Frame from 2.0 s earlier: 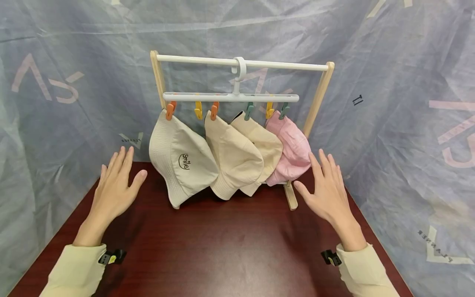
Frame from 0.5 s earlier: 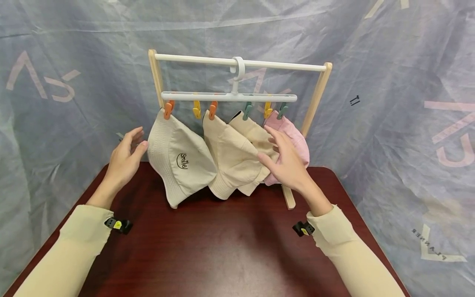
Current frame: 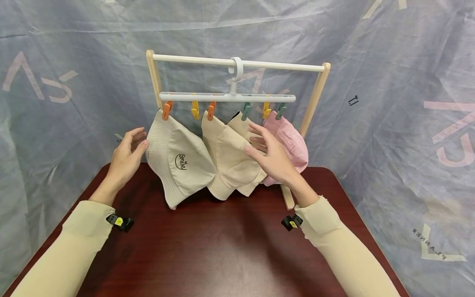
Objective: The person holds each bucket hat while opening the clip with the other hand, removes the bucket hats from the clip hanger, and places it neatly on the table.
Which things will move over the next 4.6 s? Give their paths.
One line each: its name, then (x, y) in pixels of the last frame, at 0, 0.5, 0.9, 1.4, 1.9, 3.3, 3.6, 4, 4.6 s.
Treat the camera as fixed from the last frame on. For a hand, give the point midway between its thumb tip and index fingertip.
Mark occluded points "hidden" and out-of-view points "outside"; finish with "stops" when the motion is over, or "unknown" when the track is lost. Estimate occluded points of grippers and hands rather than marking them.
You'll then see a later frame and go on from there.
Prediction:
left hand: (144, 133) (148, 131) (151, 128) (152, 125) (151, 126) (152, 130) stops
right hand: (247, 135) (237, 131) (227, 130) (218, 130) (211, 129) (175, 118) (173, 114) (169, 110) (166, 107)

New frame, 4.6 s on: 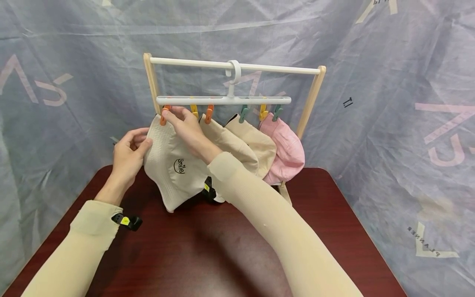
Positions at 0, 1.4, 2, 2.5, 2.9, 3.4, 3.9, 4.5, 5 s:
pale bucket hat with Smile logo: (176, 164) (174, 163) (174, 163) (173, 163) (173, 163) (172, 164) (167, 167) (167, 170) (170, 171)
left hand: (150, 133) (150, 134) (150, 135) (150, 136) (149, 138) (145, 140) (142, 142) stops

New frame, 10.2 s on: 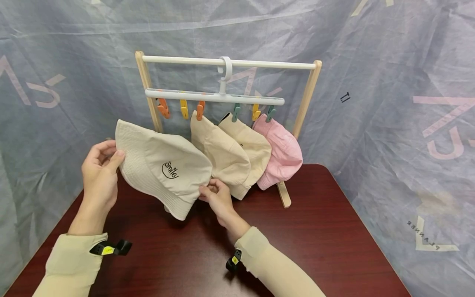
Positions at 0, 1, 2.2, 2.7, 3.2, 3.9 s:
pale bucket hat with Smile logo: (163, 168) (158, 175) (145, 188) (134, 195) (122, 202) (118, 210)
left hand: (121, 147) (113, 161) (97, 185) (84, 195) (70, 204) (66, 210)
right hand: (200, 186) (202, 179) (187, 183) (178, 188) (167, 193) (162, 197)

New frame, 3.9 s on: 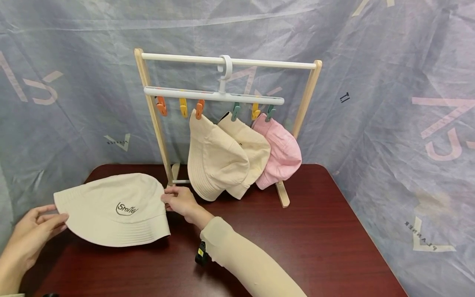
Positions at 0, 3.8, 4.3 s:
pale bucket hat with Smile logo: (116, 210) (113, 227) (113, 227)
left hand: (63, 209) (62, 211) (76, 194)
right hand: (160, 196) (159, 197) (168, 180)

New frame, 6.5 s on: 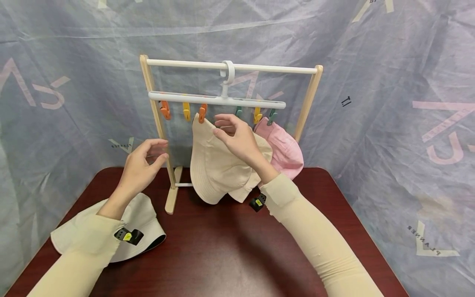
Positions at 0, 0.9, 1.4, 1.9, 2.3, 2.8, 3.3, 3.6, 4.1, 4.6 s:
left hand: (167, 147) (181, 139) (186, 132) (189, 127) (191, 123) (193, 124) (192, 125) (191, 127) stops
right hand: (215, 123) (218, 122) (218, 121) (218, 119) (218, 119) (218, 119) (213, 115) (211, 114) (205, 110) (203, 108)

